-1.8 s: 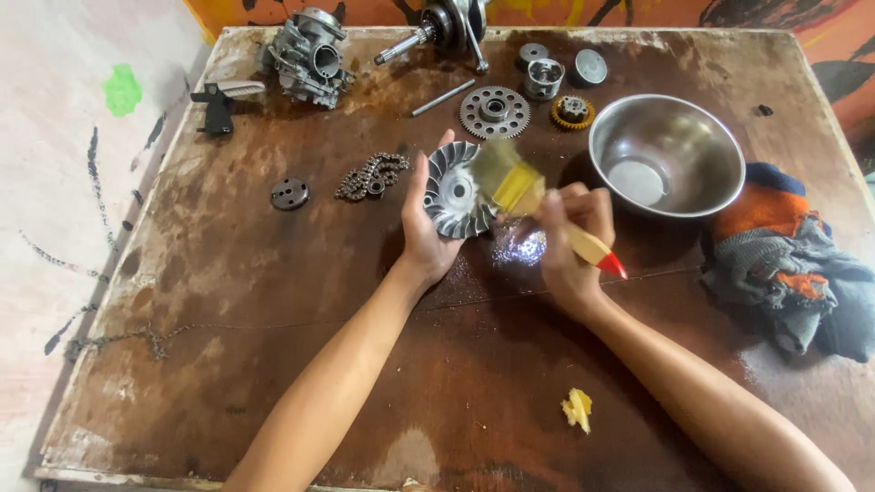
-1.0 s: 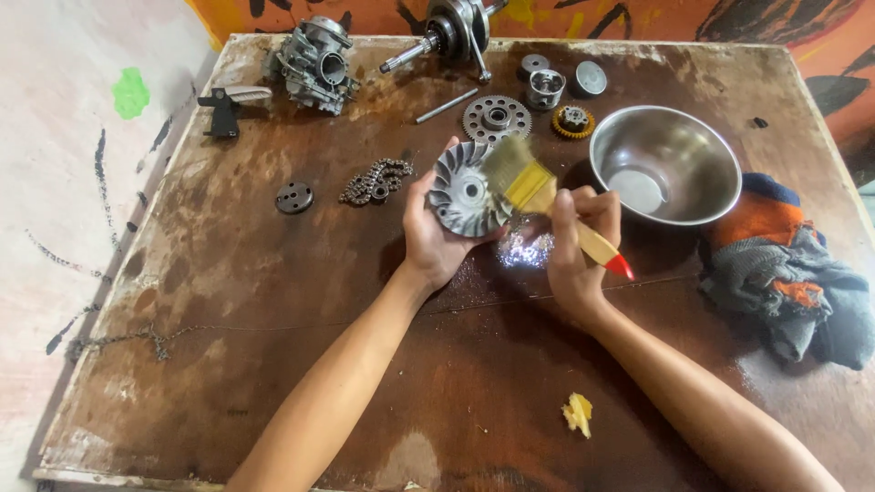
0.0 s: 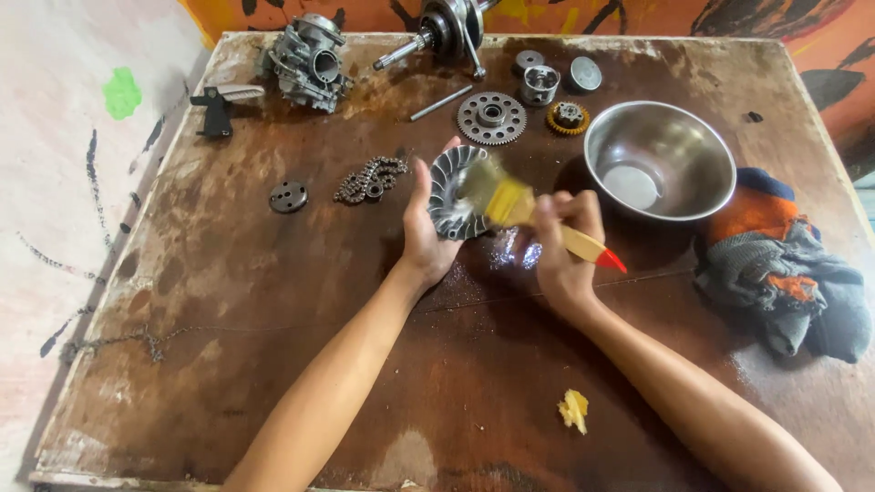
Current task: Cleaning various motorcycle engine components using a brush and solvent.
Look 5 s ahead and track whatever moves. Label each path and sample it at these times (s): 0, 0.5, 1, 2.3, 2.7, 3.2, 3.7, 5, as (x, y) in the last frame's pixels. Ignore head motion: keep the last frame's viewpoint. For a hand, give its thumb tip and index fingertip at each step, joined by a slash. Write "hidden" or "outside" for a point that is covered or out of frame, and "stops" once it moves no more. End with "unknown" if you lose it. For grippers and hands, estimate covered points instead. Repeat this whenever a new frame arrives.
wooden paintbrush with red tip: (536, 217) (536, 221) (527, 215) (561, 221) (783, 448) outside (719, 44) (660, 166)
finned metal pulley disc: (462, 191) (462, 203) (463, 201) (499, 200) (539, 191) (566, 158) stops
small round metal cap with dark inside: (584, 72) (584, 72) (584, 72) (584, 72) (584, 72) (584, 72) (604, 76) (519, 179)
left hand: (416, 165)/(458, 140) (429, 180)/(463, 145) (408, 159)/(471, 147) (486, 186)/(479, 182) (522, 177)/(511, 167) (547, 157)/(533, 127) (603, 74)/(601, 52) (502, 143)/(544, 170)
right hand: (539, 199)/(551, 213) (544, 204)/(557, 213) (532, 204)/(542, 211) (566, 205)/(576, 218) (746, 439)/(783, 445) (840, 410)/outside (704, 21)/(724, 42) (656, 145)/(663, 157)

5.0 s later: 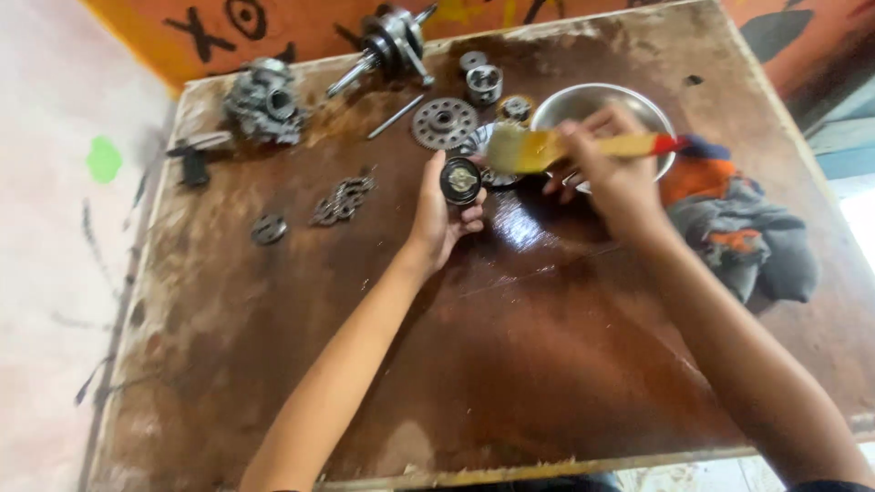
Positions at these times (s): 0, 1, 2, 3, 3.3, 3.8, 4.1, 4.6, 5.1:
wooden paintbrush with red tip: (574, 148) (485, 257) (478, 265) (502, 235) (494, 243) (491, 240) (492, 248) (494, 236) (481, 248)
small round metal cap with dark inside: (461, 179) (423, 213) (422, 218) (421, 216) (420, 221) (424, 226) stops
left hand: (437, 150)/(482, 167) (387, 195)/(438, 192) (401, 191)/(439, 186) (381, 200)/(433, 202) (380, 200)/(432, 201) (388, 202)/(437, 193) (395, 200)/(440, 193) (406, 198)/(443, 187) (395, 196)/(433, 183)
right hand: (566, 130)/(576, 139) (479, 247)/(497, 251) (466, 256)/(481, 264) (494, 225)/(509, 235) (486, 234)/(502, 243) (482, 230)/(497, 240) (483, 242)/(498, 246) (490, 231)/(506, 240) (474, 242)/(488, 249)

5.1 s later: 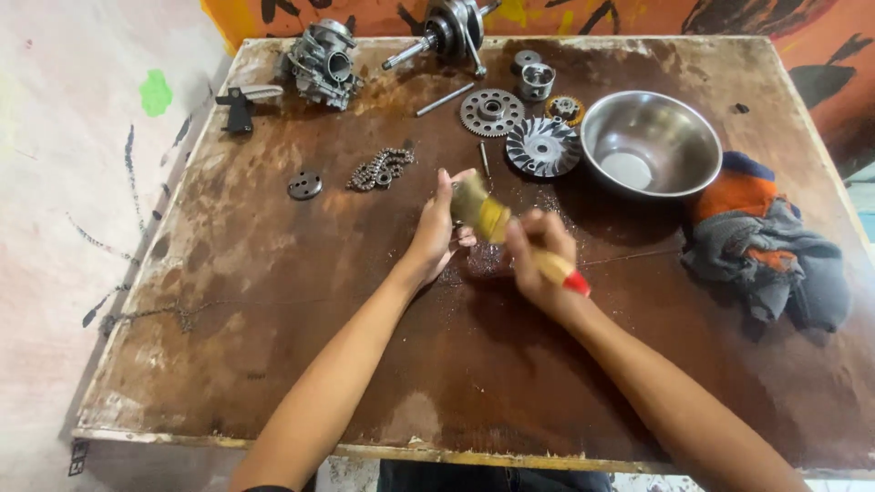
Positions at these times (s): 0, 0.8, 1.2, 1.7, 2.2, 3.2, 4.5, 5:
wooden paintbrush with red tip: (515, 235) (529, 242) (539, 222) (550, 216) (523, 233) (532, 225) (522, 228) (531, 224)
small round metal cap with dark inside: (462, 210) (456, 207) (460, 199) (459, 186) (454, 196) stops
left hand: (440, 172)/(476, 169) (437, 167)/(467, 170) (456, 182)/(462, 178) (449, 174)/(465, 181) (429, 190)/(469, 210) (442, 177)/(475, 204) (430, 176)/(474, 195) (430, 176)/(474, 197)
right hand: (511, 228)/(523, 237) (527, 232)/(541, 241) (539, 210)/(547, 225) (552, 205)/(559, 217) (520, 227)/(529, 234) (524, 216)/(538, 224) (512, 224)/(530, 224) (526, 217)/(542, 223)

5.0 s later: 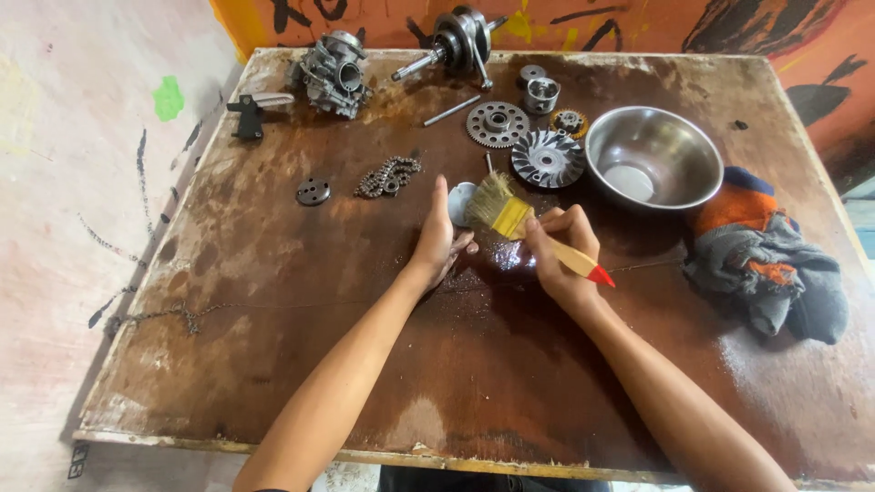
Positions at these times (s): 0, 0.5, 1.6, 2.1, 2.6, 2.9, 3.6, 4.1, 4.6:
wooden paintbrush with red tip: (536, 231) (532, 233) (533, 230) (523, 239) (515, 245) (528, 237) (524, 260) (526, 255) (530, 244)
left hand: (437, 182)/(479, 203) (443, 179)/(475, 213) (445, 182)/(479, 223) (432, 180)/(481, 203) (438, 181)/(480, 206) (447, 185)/(482, 188) (464, 189)/(470, 187) stops
right hand: (531, 224)/(546, 230) (528, 224)/(544, 233) (527, 222)/(543, 232) (517, 233)/(533, 240) (510, 239)/(522, 245) (522, 232)/(536, 240) (511, 251)/(522, 259) (518, 243)/(525, 245) (528, 236)/(539, 250)

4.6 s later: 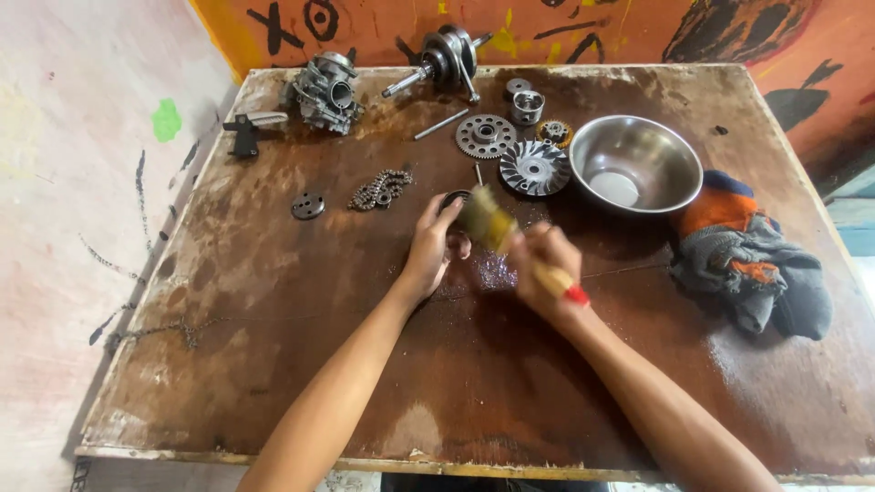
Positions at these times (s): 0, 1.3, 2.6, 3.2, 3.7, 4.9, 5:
wooden paintbrush with red tip: (518, 247) (515, 249) (558, 200) (530, 231) (511, 254) (523, 239) (509, 256)
right hand: (515, 240)/(526, 253) (512, 242)/(527, 249) (558, 183)/(573, 194) (522, 223)/(533, 233) (510, 232)/(519, 246) (510, 241)/(519, 250) (510, 244)/(521, 257)

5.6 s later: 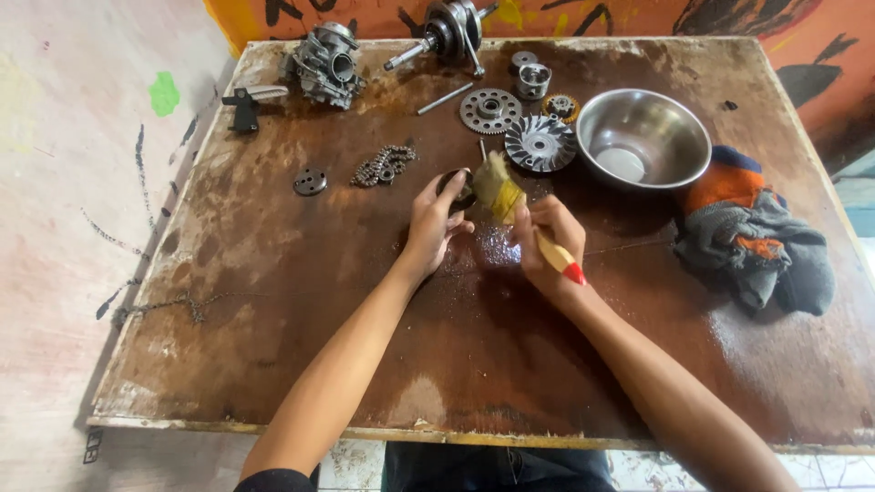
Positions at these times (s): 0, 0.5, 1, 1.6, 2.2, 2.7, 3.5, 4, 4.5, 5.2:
wooden paintbrush with red tip: (525, 219) (529, 219) (534, 211) (508, 243) (517, 225) (518, 224) (514, 237) (517, 237) (523, 241) (512, 246)
right hand: (516, 217)/(524, 231) (526, 213)/(537, 223) (530, 206)/(540, 217) (513, 232)/(522, 242) (511, 219)/(524, 230) (513, 216)/(518, 231) (516, 223)/(526, 234) (522, 214)/(533, 225) (524, 221)/(532, 235) (521, 226)/(532, 240)

